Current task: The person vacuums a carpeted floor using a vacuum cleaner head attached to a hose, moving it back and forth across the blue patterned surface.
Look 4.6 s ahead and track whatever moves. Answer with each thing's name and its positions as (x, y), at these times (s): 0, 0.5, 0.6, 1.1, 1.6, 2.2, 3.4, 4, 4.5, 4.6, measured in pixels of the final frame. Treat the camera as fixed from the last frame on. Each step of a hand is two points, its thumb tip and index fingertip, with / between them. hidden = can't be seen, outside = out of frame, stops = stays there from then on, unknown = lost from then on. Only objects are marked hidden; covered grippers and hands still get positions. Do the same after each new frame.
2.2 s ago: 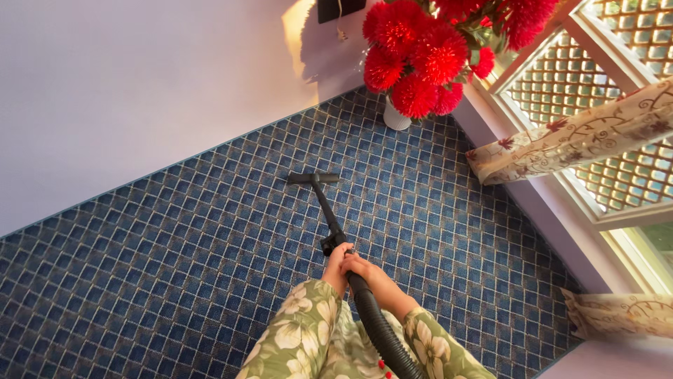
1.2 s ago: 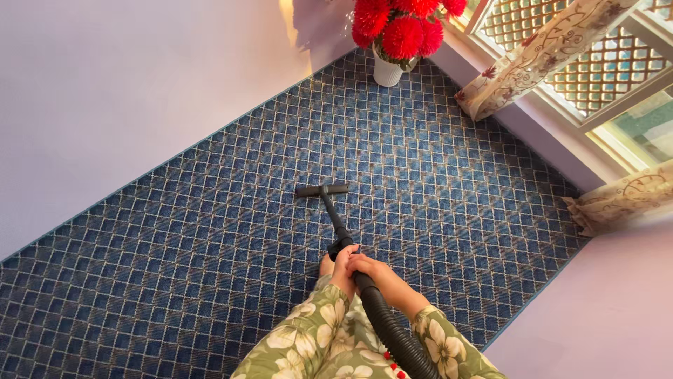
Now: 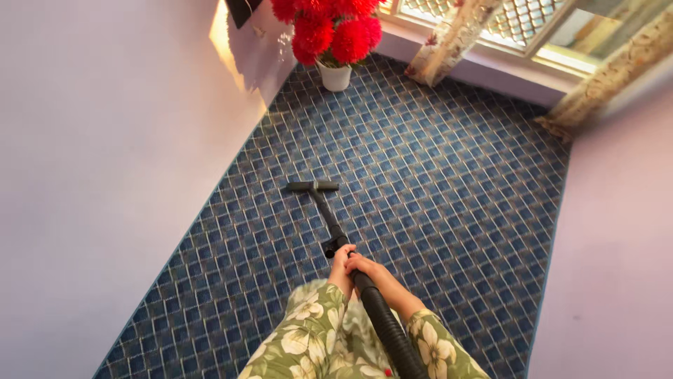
black vacuum wand with floor head and hose: (341, 240) (320, 275) (318, 275) (315, 298) (317, 353) outside outside outside (258, 349) (256, 352)
left hand: (354, 242)/(354, 251) (338, 269)/(334, 280) (335, 274)/(332, 285) (329, 296)/(333, 308) (328, 348)/(329, 356) outside (267, 373)/outside (260, 378)/outside (275, 337)/(274, 351) (274, 341)/(272, 355)
right hand: (354, 283)/(347, 274) (325, 338)/(316, 319) (321, 342)/(314, 324) (313, 373)/(307, 353) outside outside outside outside outside outside

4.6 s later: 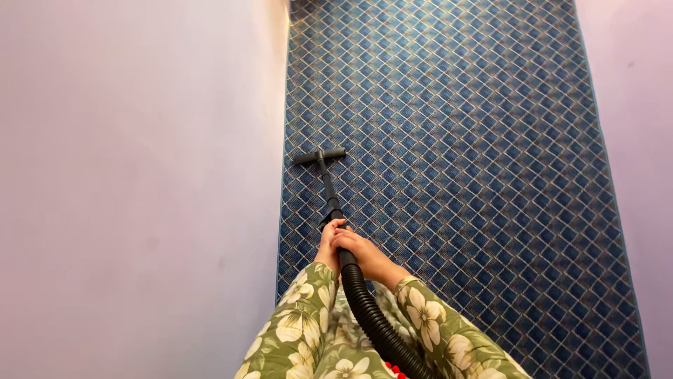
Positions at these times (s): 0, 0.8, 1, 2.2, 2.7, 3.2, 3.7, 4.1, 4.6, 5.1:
black vacuum wand with floor head and hose: (335, 213) (378, 264) (378, 278) (389, 217) (411, 277) (426, 280) (438, 249) (439, 237) (437, 261) (451, 285)
left hand: (344, 216)/(347, 226) (391, 265)/(387, 274) (393, 277)/(385, 286) (403, 229)/(402, 237) (427, 294)/(426, 302) (441, 287)/(433, 295) (450, 263)/(443, 268) (450, 239)/(445, 251) (448, 265)/(447, 281) (457, 289)/(452, 304)
right hand: (338, 272)/(334, 250) (394, 333)/(386, 317) (394, 350)/(388, 334) (411, 240)/(398, 240) (427, 305)/(419, 298) (445, 320)/(444, 306) (450, 286)/(452, 273) (443, 269)/(444, 257) (445, 296)/(447, 288) (456, 323)/(458, 316)

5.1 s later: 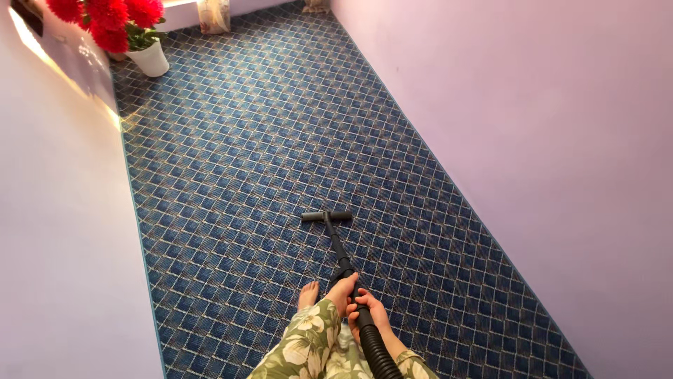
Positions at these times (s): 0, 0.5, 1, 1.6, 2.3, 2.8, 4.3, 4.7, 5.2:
black vacuum wand with floor head and hose: (346, 268) (344, 228) (346, 216) (352, 252) (357, 225) (362, 198) (377, 228) (380, 213) (388, 213)
left hand: (356, 270)/(358, 286) (352, 233)/(356, 244) (355, 223)/(358, 235) (365, 254)/(369, 271) (370, 231)/(373, 244) (373, 203)/(374, 216) (387, 232)/(391, 246) (392, 215)/(399, 229) (398, 215)/(403, 228)
right hand: (359, 297)/(360, 290) (357, 250)/(356, 245) (361, 234)/(360, 229) (370, 275)/(370, 271) (374, 249)/(373, 245) (374, 220)/(374, 216) (396, 247)/(393, 242) (400, 229)/(397, 224) (409, 230)/(406, 225)

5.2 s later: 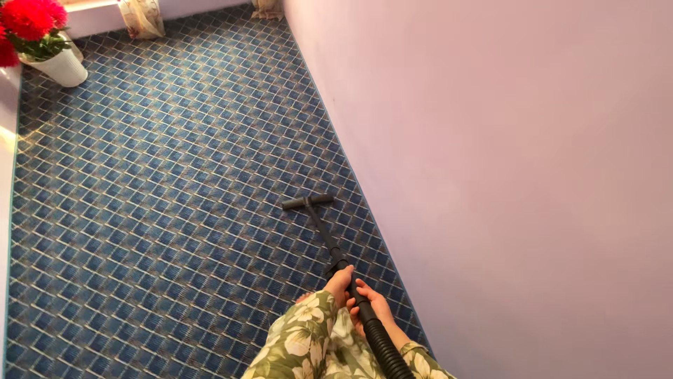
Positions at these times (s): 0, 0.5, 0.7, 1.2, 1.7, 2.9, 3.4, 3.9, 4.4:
black vacuum wand with floor head and hose: (341, 262) (349, 265) (348, 263) (339, 256) (339, 256) (272, 324) (249, 313) (243, 375) outside
left hand: (352, 262)/(357, 274) (360, 267)/(365, 283) (362, 264)/(366, 280) (348, 259)/(355, 272) (346, 261)/(354, 274) (282, 315)/(295, 321) (262, 309)/(275, 313) (253, 360)/(273, 353) outside
right hand: (360, 289)/(358, 281) (367, 292)/(366, 286) (369, 292)/(366, 284) (356, 286)/(353, 275) (351, 290)/(347, 277) (299, 354)/(288, 341) (275, 342)/(265, 331) outside outside

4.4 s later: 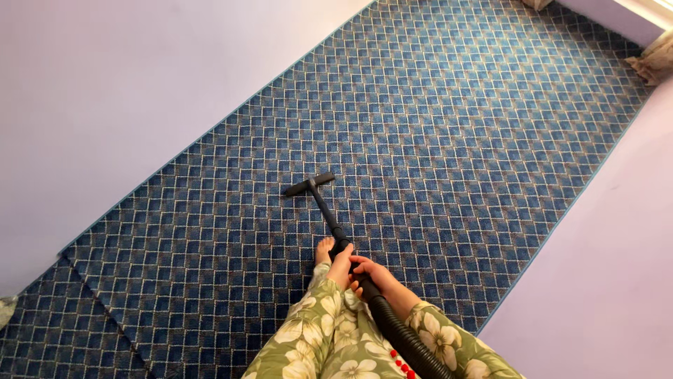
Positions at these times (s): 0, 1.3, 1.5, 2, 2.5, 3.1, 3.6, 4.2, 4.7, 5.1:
black vacuum wand with floor head and hose: (342, 240) (331, 224) (320, 239) (306, 232) (306, 204) (333, 217) (337, 227) (330, 182) (350, 190) (390, 227)
left hand: (350, 239)/(358, 251) (342, 223)/(348, 236) (334, 238)/(340, 251) (321, 231)/(329, 244) (318, 208)/(324, 222) (346, 222)/(350, 238) (348, 233)/(351, 247) (337, 192)/(339, 207) (357, 200)/(357, 213) (399, 236)/(398, 251)
right hand: (357, 269)/(349, 257) (345, 252)/(340, 242) (336, 268)/(333, 258) (320, 261)/(318, 252) (319, 231)/(316, 220) (343, 244)/(340, 233) (343, 257)/(340, 246) (335, 204)/(333, 194) (358, 208)/(356, 202) (397, 254)/(397, 247)

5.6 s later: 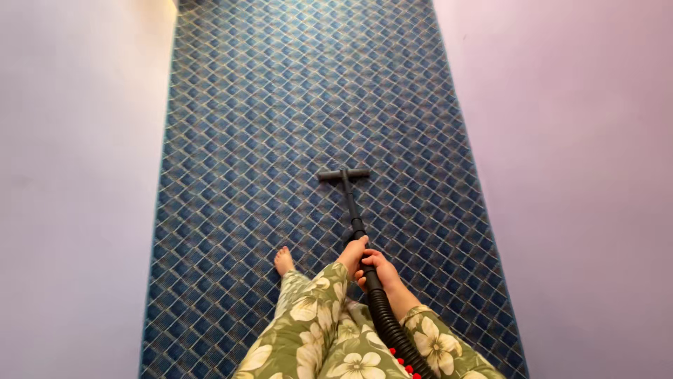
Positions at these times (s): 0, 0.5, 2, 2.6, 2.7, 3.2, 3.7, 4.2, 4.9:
black vacuum wand with floor head and hose: (359, 232) (309, 232) (337, 224) (405, 218) (413, 222) (350, 214) (392, 211) (384, 212) (383, 210)
left hand: (364, 237)/(369, 248) (320, 234)/(324, 245) (345, 232)/(350, 243) (411, 225)/(410, 242) (417, 230)/(415, 244) (361, 218)/(363, 233) (403, 219)/(404, 234) (391, 217)/(394, 231) (396, 221)/(396, 237)
right hand: (365, 259)/(364, 251) (327, 259)/(324, 251) (355, 253)/(354, 247) (410, 247)/(412, 242) (411, 249)/(415, 245) (373, 240)/(373, 235) (406, 237)/(407, 233) (392, 237)/(394, 233) (413, 236)/(410, 234)

